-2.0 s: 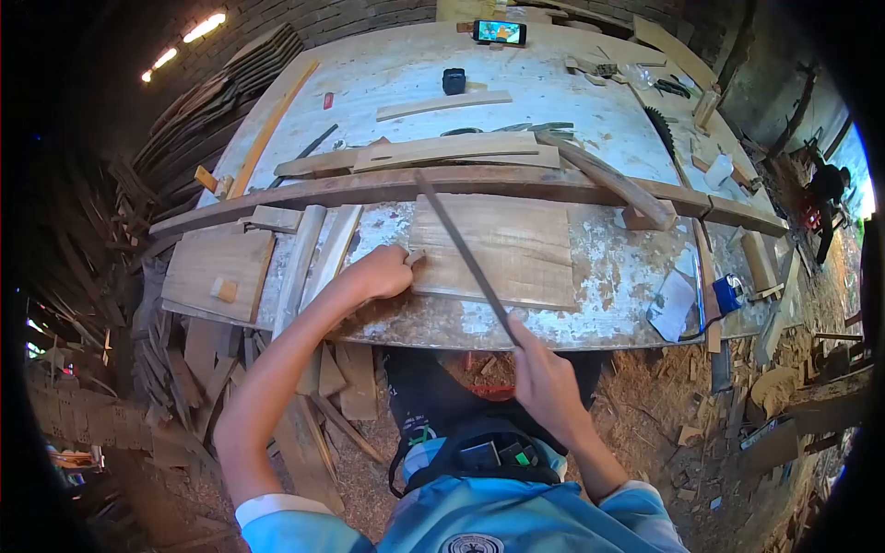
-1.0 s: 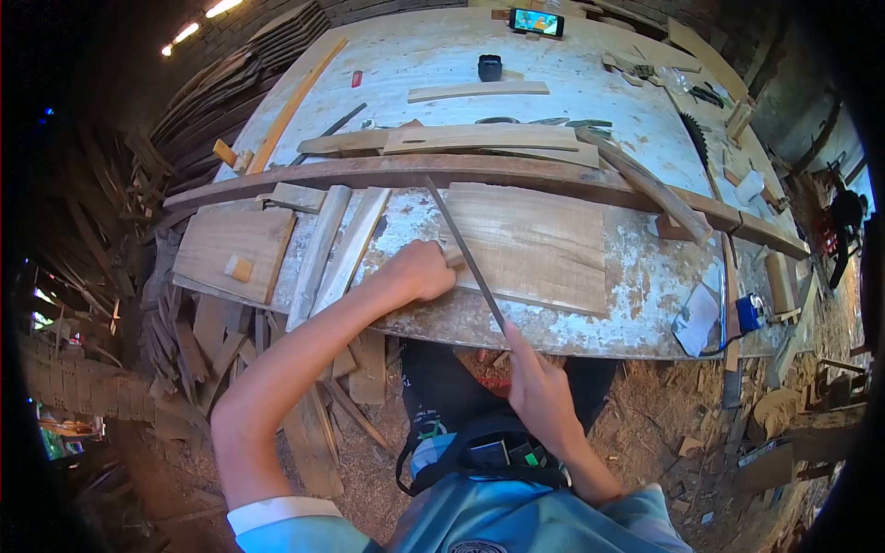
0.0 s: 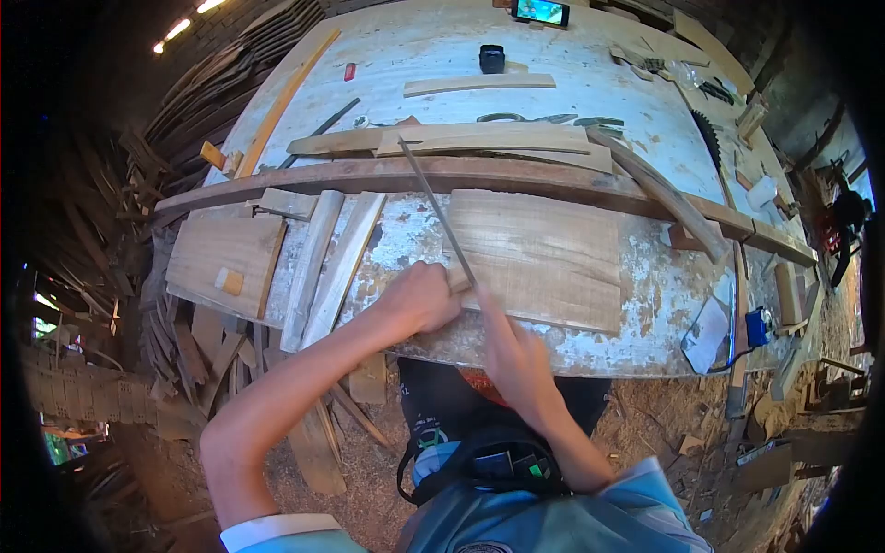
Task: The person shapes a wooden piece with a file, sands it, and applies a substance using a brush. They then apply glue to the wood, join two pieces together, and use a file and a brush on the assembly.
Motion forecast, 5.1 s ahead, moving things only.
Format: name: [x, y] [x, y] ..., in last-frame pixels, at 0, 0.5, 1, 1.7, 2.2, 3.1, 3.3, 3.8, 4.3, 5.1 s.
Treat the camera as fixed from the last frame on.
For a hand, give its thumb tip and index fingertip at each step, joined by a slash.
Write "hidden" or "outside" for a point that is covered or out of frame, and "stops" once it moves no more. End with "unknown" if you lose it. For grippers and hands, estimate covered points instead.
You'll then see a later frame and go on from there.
long flat metal file: [449, 232] [469, 279] [458, 250] [447, 229] [443, 222] [436, 230] [466, 283] [508, 336] [601, 264] [654, 323]
short flat wooden slat: [454, 281] [457, 285] [457, 284] [381, 314] [387, 318] [389, 314] [394, 310] [395, 305] [456, 277] [436, 259]
left hand: [451, 296]/[435, 294] [451, 298]/[435, 295] [453, 292]/[434, 290] [448, 287]/[433, 292] [445, 292]/[438, 302] [447, 289]/[436, 301] [446, 291]/[437, 302] [450, 294]/[440, 299] [452, 293]/[436, 291] [509, 283]/[491, 258]
right hand: [491, 340]/[485, 287] [502, 369]/[495, 318] [492, 341]/[488, 285] [494, 336]/[486, 282] [485, 340]/[481, 277] [495, 335]/[481, 282] [519, 377]/[515, 331] [552, 414]/[541, 370] [648, 368]/[654, 324] [675, 404]/[679, 384]

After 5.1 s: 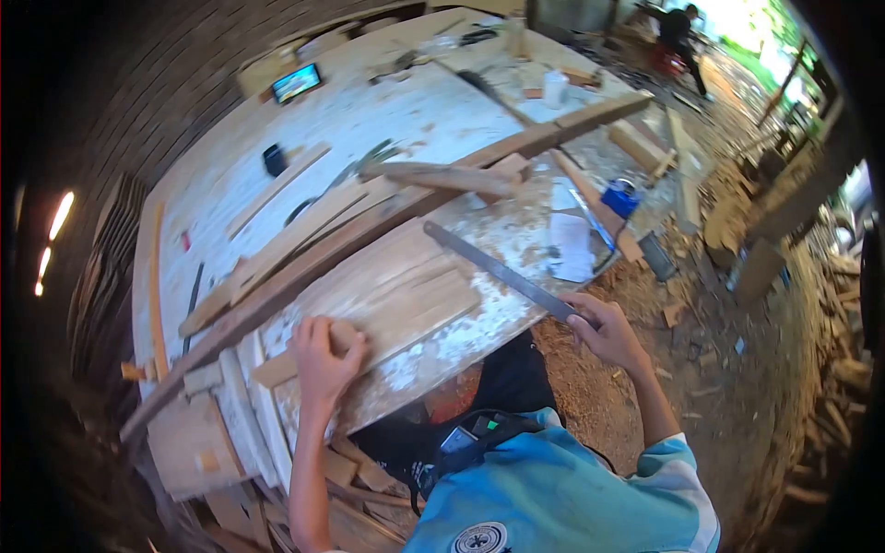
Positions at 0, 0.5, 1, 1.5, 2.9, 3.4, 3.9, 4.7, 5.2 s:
short flat wooden slat: [301, 359] [313, 339] [308, 344] [313, 344] [321, 348] [317, 349] [319, 353] [318, 343] [319, 342]
blue and white sandpaper sheet: [571, 247] [571, 247] [562, 229] [374, 270] [380, 283] [365, 280] [377, 300] [374, 298] [374, 277]
left hand: [361, 340]/[337, 332] [374, 328]/[353, 325] [372, 333]/[358, 320] [372, 313]/[360, 304] [368, 305]/[355, 297] [367, 304]/[354, 298] [363, 302]/[350, 292] [365, 306]/[349, 287] [372, 309]/[351, 290]
right hand: [572, 324]/[564, 305] [569, 281]/[574, 260] [559, 254]/[583, 211] [393, 297]/[383, 251] [402, 316]/[366, 269] [386, 305]/[360, 265] [398, 331]/[367, 284] [392, 323]/[369, 282] [401, 298]/[377, 258]

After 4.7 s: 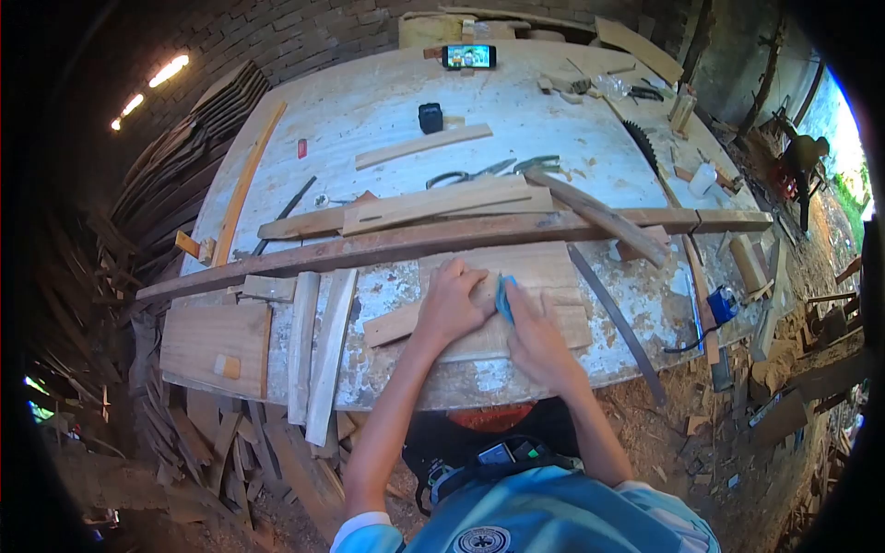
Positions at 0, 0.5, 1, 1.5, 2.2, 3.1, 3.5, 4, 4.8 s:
blue and white sandpaper sheet: [505, 297] [515, 278] [500, 267] [511, 287] [501, 268] [508, 283] [502, 274] [505, 281] [514, 294]
right hand: [515, 328]/[511, 281] [534, 310]/[530, 264] [509, 302]/[501, 272] [517, 317]/[509, 285] [506, 303]/[498, 272] [512, 301]/[503, 281] [504, 294]/[497, 271] [508, 307]/[503, 281] [524, 326]/[517, 298]

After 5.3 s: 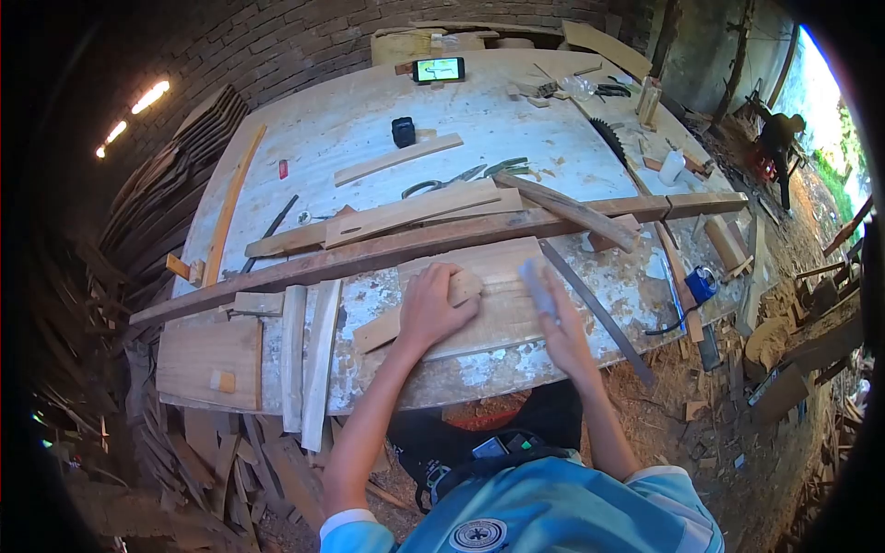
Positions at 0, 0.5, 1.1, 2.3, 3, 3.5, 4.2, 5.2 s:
short flat wooden slat: [415, 314] [414, 316] [409, 317] [651, 309] [516, 210] [480, 253] [495, 222] [488, 255]
blue and white sandpaper sheet: [538, 292] [466, 264] [466, 280] [519, 277] [502, 301] [506, 292] [508, 306] [511, 297]
left hand: [476, 301]/[456, 271] [478, 302]/[455, 284] [460, 291]/[447, 280] [521, 315]/[512, 271] [499, 307]/[493, 243] [499, 310]/[489, 270] [502, 318]/[503, 307] [498, 313]/[496, 306]
right hand: [546, 314]/[548, 270] [474, 299]/[467, 255] [468, 323]/[471, 266] [608, 284]/[606, 268] [488, 248]/[484, 241] [475, 276]/[464, 266] [478, 262]/[473, 257] [484, 284]/[480, 280]

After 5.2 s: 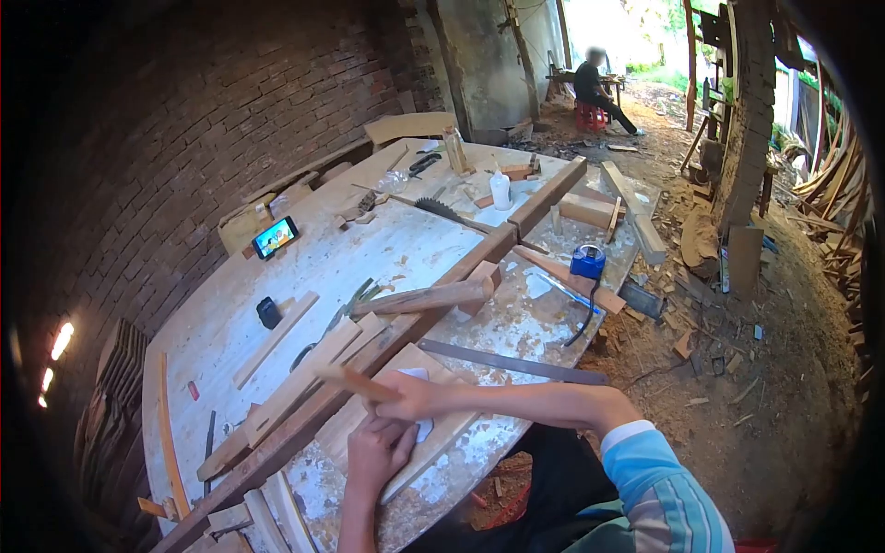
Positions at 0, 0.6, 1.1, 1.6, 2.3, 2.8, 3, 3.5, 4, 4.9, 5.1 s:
short flat wooden slat: [365, 387] [355, 350] [358, 351] [357, 377] [370, 387] [367, 354] [360, 354] [357, 350] [399, 318] [385, 340] [378, 386]
blue and white sandpaper sheet: [413, 408] [409, 415] [409, 412] [411, 420] [408, 400] [404, 411] [405, 410] [404, 404] [393, 414] [399, 408] [408, 425]
right hand: [378, 414]/[373, 411] [366, 386]/[366, 384] [366, 392]/[367, 390] [369, 410]/[370, 406] [376, 418]/[377, 416] [372, 391]/[370, 391] [370, 393]/[369, 391] [370, 379]/[370, 375] [393, 316]/[367, 337] [400, 386]/[392, 360] [402, 411]/[390, 384]

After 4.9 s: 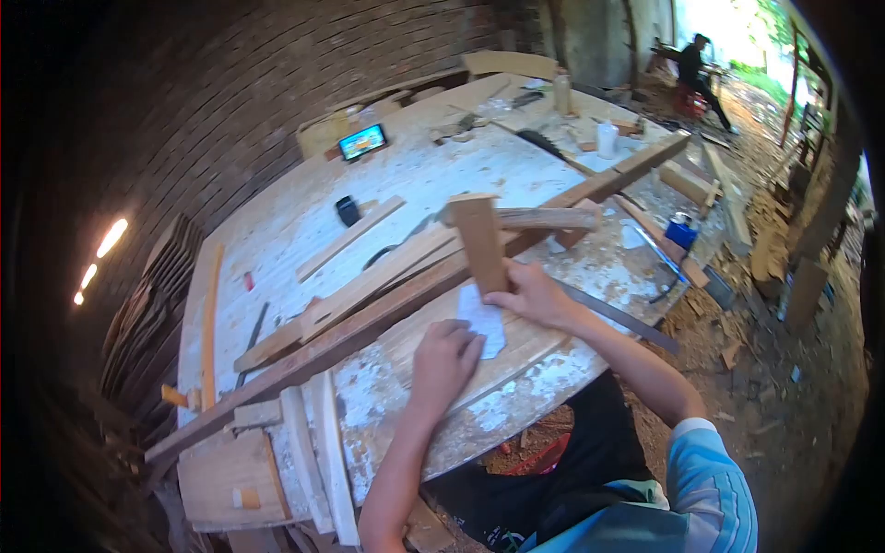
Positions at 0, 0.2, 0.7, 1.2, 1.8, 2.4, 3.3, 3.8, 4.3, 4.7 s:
short flat wooden slat: [483, 249] [466, 295] [473, 262] [457, 260] [451, 279] [451, 264] [455, 260] [463, 258] [463, 263] [464, 298]
blue and white sandpaper sheet: [481, 322] [486, 343] [485, 331] [484, 335] [482, 342] [483, 345] [484, 339] [483, 341] [481, 333] [481, 349]
left hand: [481, 341]/[472, 340] [485, 339]/[471, 328] [489, 346]/[472, 308] [490, 349]/[473, 313] [487, 350]/[469, 313] [490, 349]/[473, 312] [488, 354]/[469, 312] [492, 357]/[473, 317] stops
right hand: [488, 299]/[485, 271] [484, 326]/[478, 295] [491, 308]/[483, 285] [484, 307]/[477, 288] [477, 327]/[473, 301] [482, 317]/[470, 283] [481, 331]/[468, 303] [478, 308]/[481, 294] [485, 335]/[478, 315] [486, 340]/[483, 321]

